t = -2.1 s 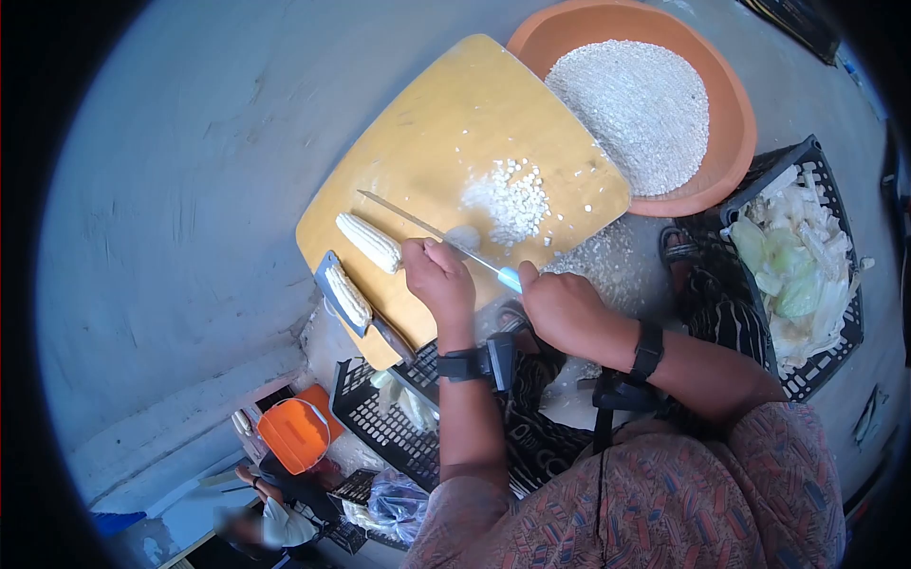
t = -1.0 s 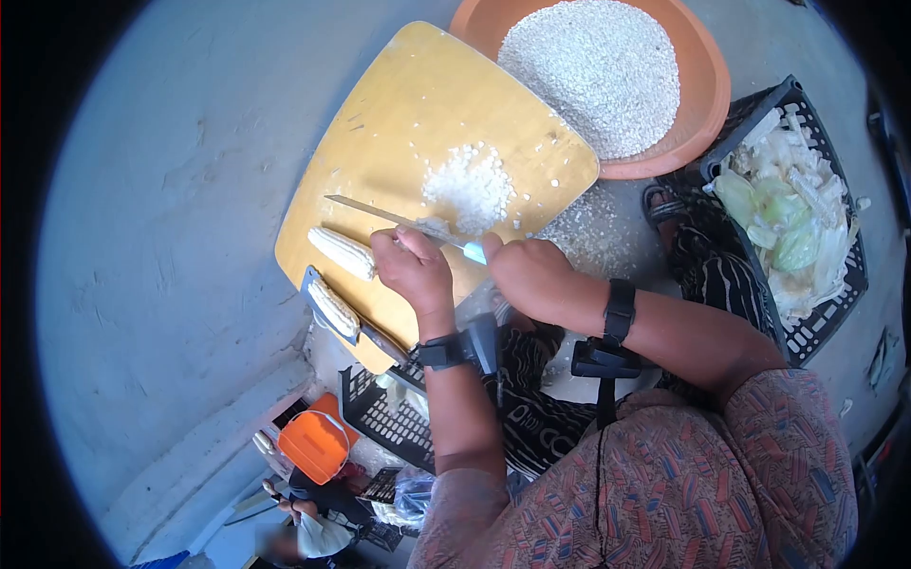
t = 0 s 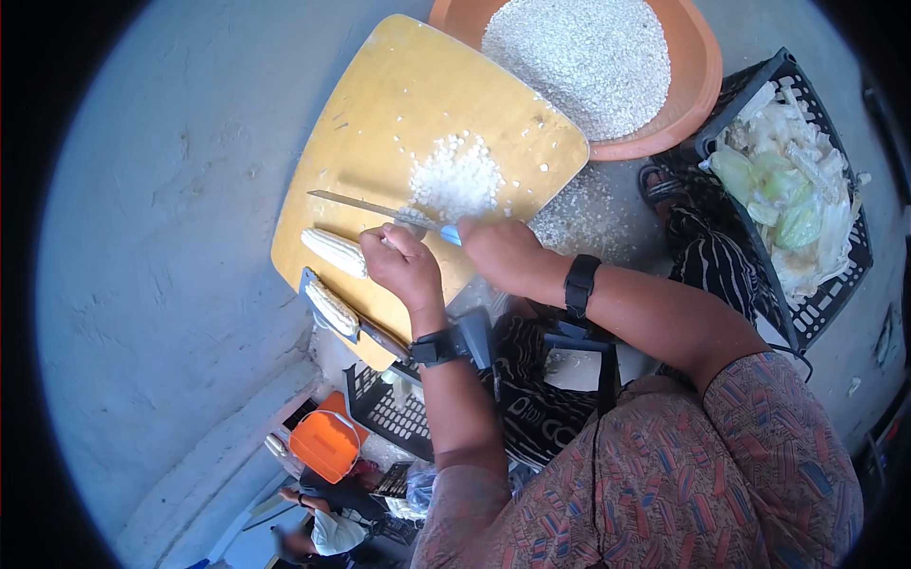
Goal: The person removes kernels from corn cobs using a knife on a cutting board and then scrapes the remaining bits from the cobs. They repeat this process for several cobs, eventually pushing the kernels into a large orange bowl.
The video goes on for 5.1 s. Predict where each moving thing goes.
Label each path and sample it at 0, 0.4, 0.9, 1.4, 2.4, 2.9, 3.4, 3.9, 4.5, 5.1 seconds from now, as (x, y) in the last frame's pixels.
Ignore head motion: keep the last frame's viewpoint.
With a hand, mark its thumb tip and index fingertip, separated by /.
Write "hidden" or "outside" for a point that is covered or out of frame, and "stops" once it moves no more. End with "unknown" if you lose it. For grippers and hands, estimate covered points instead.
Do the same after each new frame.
large knife with light blue handle: (394, 213) (405, 218) (404, 205) (408, 244) (418, 227) (405, 203) (400, 209) (405, 248) (405, 227) (420, 219)
white corn cob: (407, 225) (415, 236) (415, 240) (419, 242) (422, 235) (432, 231) (413, 248) (414, 249) (429, 240) (439, 245)
left hand: (388, 228)/(391, 235) (382, 234)/(391, 242) (389, 242)/(387, 247) (388, 246)/(392, 252) (392, 231)/(401, 243) (412, 227)/(416, 239) (370, 253)/(378, 262) (380, 254)/(381, 261) (408, 234)/(411, 249) (419, 237)/(420, 253)
right hand: (479, 249)/(477, 239) (486, 259)/(488, 250) (485, 247)/(484, 235) (509, 292)/(509, 273) (514, 276)/(514, 258) (481, 238)/(479, 231) (482, 260)/(488, 246) (499, 294)/(501, 275) (494, 269)/(491, 252) (503, 260)/(502, 248)

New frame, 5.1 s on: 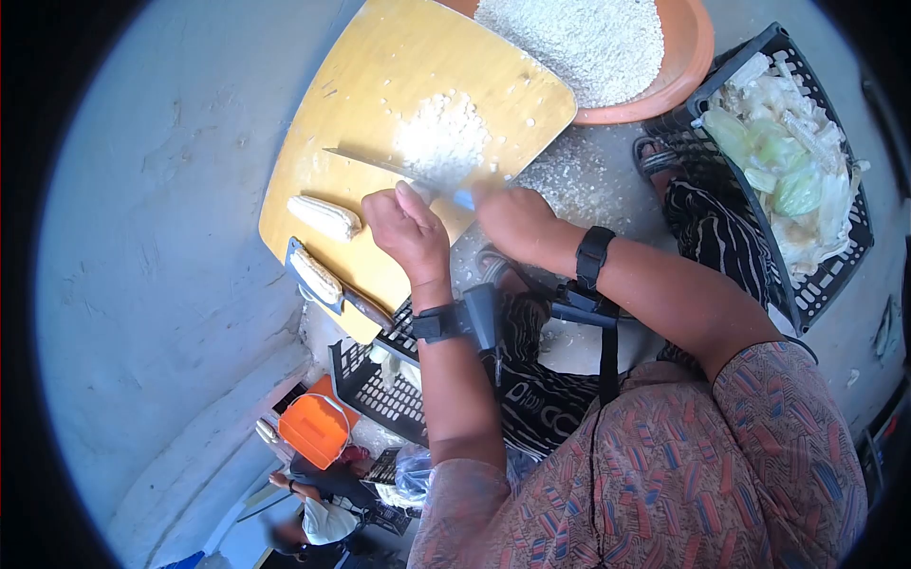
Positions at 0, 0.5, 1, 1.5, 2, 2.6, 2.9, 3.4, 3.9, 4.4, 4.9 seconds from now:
large knife with light blue handle: (403, 174) (397, 185) (398, 180) (404, 198) (400, 177) (389, 195) (397, 188) (399, 183) (406, 175) (386, 204) (393, 197)
white corn cob: (420, 195) (398, 205) (399, 208) (409, 201) (418, 199) (407, 205) (410, 204) (413, 201) (416, 201) (405, 205) (415, 198)
left hand: (399, 185)/(401, 204) (370, 200)/(377, 214) (373, 209)/(366, 214) (372, 199)/(383, 209) (393, 190)/(403, 205) (368, 205)/(377, 215) (375, 197)/(384, 211) (382, 193)/(390, 211) (388, 195)/(397, 209) (367, 210)/(371, 214) (386, 206)/(387, 211)
right hand: (488, 216)/(488, 204) (490, 231)/(489, 220) (496, 227)/(488, 213) (509, 260)/(510, 233) (482, 214)/(484, 206) (484, 243)/(486, 225) (490, 246)/(491, 227) (487, 233)/(486, 218) (492, 217)/(492, 210) (491, 244)/(482, 223) (493, 237)/(488, 222)

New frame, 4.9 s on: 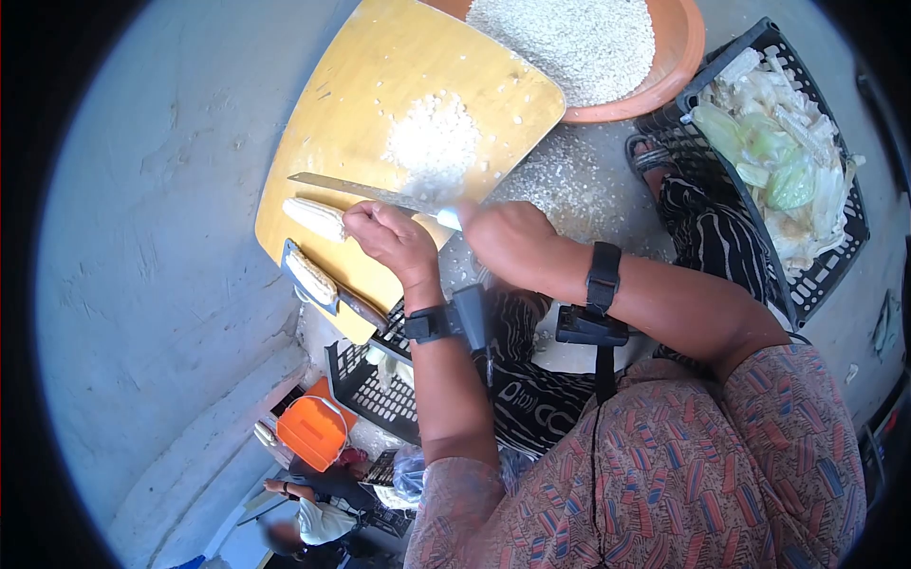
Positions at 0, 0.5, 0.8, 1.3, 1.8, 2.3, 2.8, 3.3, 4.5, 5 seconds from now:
large knife with light blue handle: (384, 196) (385, 194) (398, 178) (378, 203) (381, 192) (390, 190) (393, 185) (396, 188) (390, 184) (446, 164)
white corn cob: (406, 198) (401, 201) (399, 207) (389, 212) (397, 201) (401, 199) (406, 199) (403, 199) (283, 249) (297, 266)
pile of white corn kernels: (433, 138) (433, 138) (433, 138) (433, 138) (433, 138) (433, 138) (433, 138) (433, 138) (433, 138) (448, 123)
left hand: (377, 206)/(379, 211) (373, 205)/(367, 213) (394, 204)/(382, 208) (383, 216)/(370, 213) (392, 211)/(376, 209) (401, 209)/(379, 203) (410, 209)/(389, 202) (400, 207)/(381, 208) (294, 267)/(303, 266) (303, 275)/(311, 276)
right hand: (483, 235)/(478, 220) (483, 239)/(478, 220) (481, 218)/(479, 206) (482, 246)/(476, 225) (484, 236)/(479, 214) (490, 242)/(488, 218) (490, 237)/(487, 219) (484, 235)/(483, 225) (470, 231)/(480, 209) (527, 206)/(537, 189)

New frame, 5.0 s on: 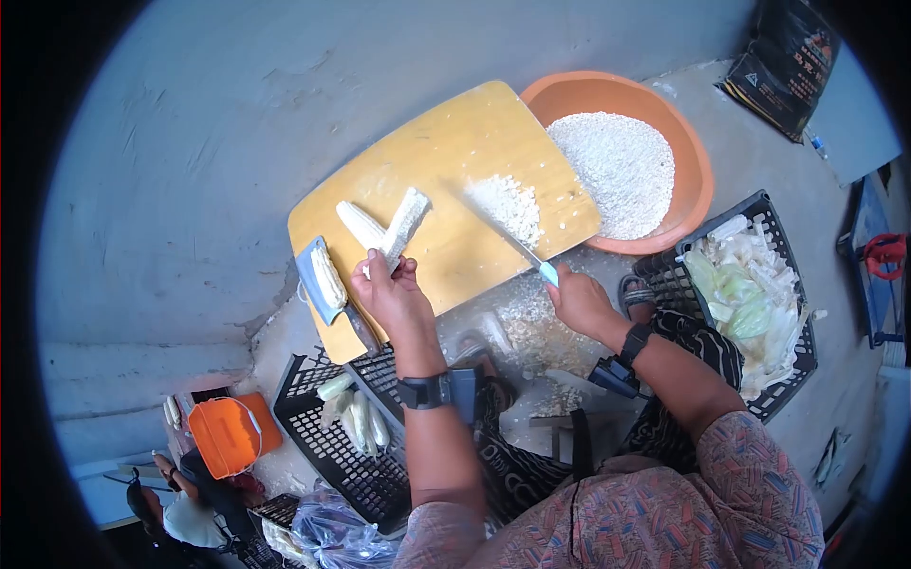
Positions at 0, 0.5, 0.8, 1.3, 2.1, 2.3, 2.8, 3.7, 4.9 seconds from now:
large knife with light blue handle: (504, 235) (574, 168) (527, 166) (577, 138) (563, 144) (558, 146) (564, 150) (554, 190) (524, 219)
white corn cob: (399, 230) (437, 218) (466, 214) (532, 229) (540, 239) (538, 241) (540, 242) (774, 282) (774, 282)
white corn cob: (363, 226) (363, 226) (363, 226) (363, 226) (363, 226) (363, 226) (363, 226) (363, 226) (392, 222)
pile of white corn kernels: (508, 209) (593, 161) hidden hidden hidden hidden hidden hidden hidden
left hand: (370, 252)/(372, 258) (405, 236)/(404, 244) (437, 229)/(435, 238) (513, 238)/(517, 222) (550, 261)/(540, 231) (551, 265)/(543, 235) (549, 266)/(542, 237) (443, 225)/(437, 218) (414, 252)/(392, 228)
right hand: (551, 289)/(562, 280) (601, 224)/(615, 222) (559, 237)/(569, 235) (579, 197)/(575, 196) (585, 226)/(571, 209) (582, 229)/(568, 210) (583, 232)/(570, 216) (563, 253)/(558, 248) (558, 282)/(559, 270)

